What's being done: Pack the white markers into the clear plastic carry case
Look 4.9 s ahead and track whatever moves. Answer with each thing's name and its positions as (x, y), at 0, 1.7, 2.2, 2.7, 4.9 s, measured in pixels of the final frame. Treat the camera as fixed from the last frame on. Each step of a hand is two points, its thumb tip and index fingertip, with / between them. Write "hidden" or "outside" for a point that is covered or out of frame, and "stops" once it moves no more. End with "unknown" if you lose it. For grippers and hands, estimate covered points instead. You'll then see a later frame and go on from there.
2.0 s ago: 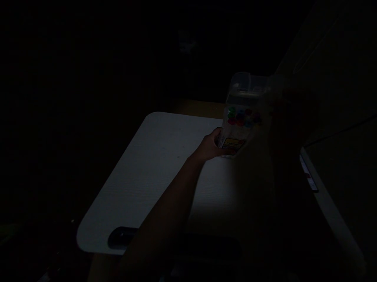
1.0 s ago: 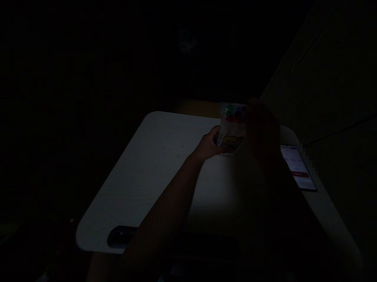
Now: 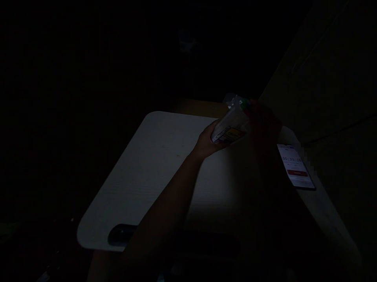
clear plastic carry case: (230, 126) (216, 134) stops
left hand: (230, 145)/(222, 120) (197, 125)/(196, 122) (197, 125)/(197, 122) (197, 126)/(197, 123) (192, 125)/(193, 122)
right hand: (253, 109)/(246, 101) (243, 125)/(235, 125) (238, 127)/(238, 123) (244, 125)/(236, 127) (278, 143)/(274, 139)

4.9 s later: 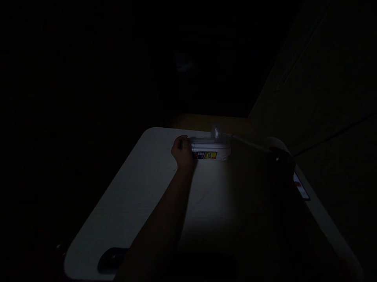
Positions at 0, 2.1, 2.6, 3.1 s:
white marker: hidden (230, 150) (237, 147) (244, 145)
right hand: (270, 154)/(267, 150) (244, 155)/(239, 149) unknown

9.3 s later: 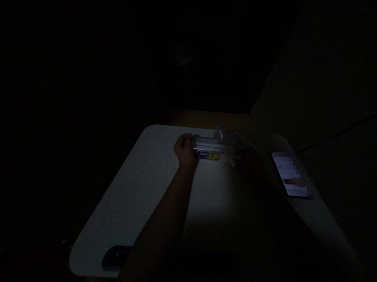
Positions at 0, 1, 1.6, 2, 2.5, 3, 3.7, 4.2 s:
white marker with green end: hidden (281, 129) (247, 142) (245, 141) hidden hidden hidden hidden
right hand: (237, 159)/(234, 155) (285, 147)/(283, 142) (251, 153)/(253, 152) (248, 155)/(251, 152) (233, 158)/(228, 146) (230, 159)/(227, 155) (232, 160)/(226, 155) (239, 155)/(240, 157)

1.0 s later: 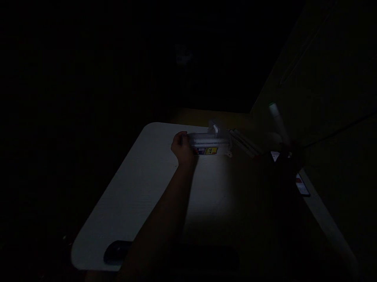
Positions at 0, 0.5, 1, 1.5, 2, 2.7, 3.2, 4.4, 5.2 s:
white marker with green end: (281, 128) (247, 140) (245, 139) hidden hidden hidden hidden hidden hidden
white marker: hidden hidden hidden hidden hidden hidden (221, 152) (244, 137) hidden
right hand: (285, 146)/(283, 141) (251, 152)/(252, 151) (248, 154)/(251, 151) (233, 156)/(228, 144) (230, 157)/(228, 153) (232, 158)/(226, 153) (239, 153)/(240, 155) (257, 150)/(256, 145) (244, 154)/(244, 153)

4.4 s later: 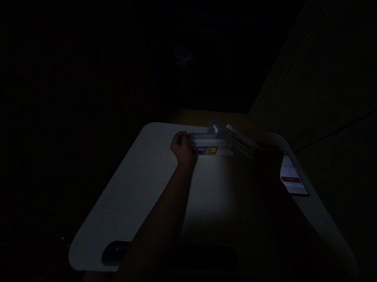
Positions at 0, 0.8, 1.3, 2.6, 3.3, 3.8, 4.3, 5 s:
white marker: hidden hidden hidden (228, 154) (255, 139) (251, 142) (246, 142) hidden
right hand: (256, 149)/(255, 144) (243, 154)/(243, 153) unknown

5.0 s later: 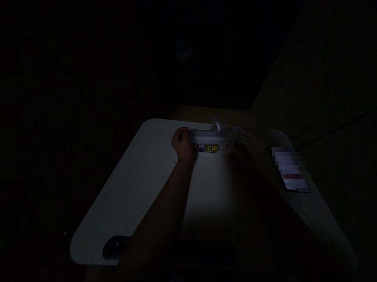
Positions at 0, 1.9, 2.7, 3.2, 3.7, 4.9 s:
white marker: hidden (235, 147) (246, 143) (244, 144) (243, 148) hidden
right hand: (230, 155)/(226, 144) (245, 153)/(242, 146) (262, 151)/(262, 148) (258, 149)/(256, 142) (256, 148)/(256, 146) (232, 153)/(227, 145)

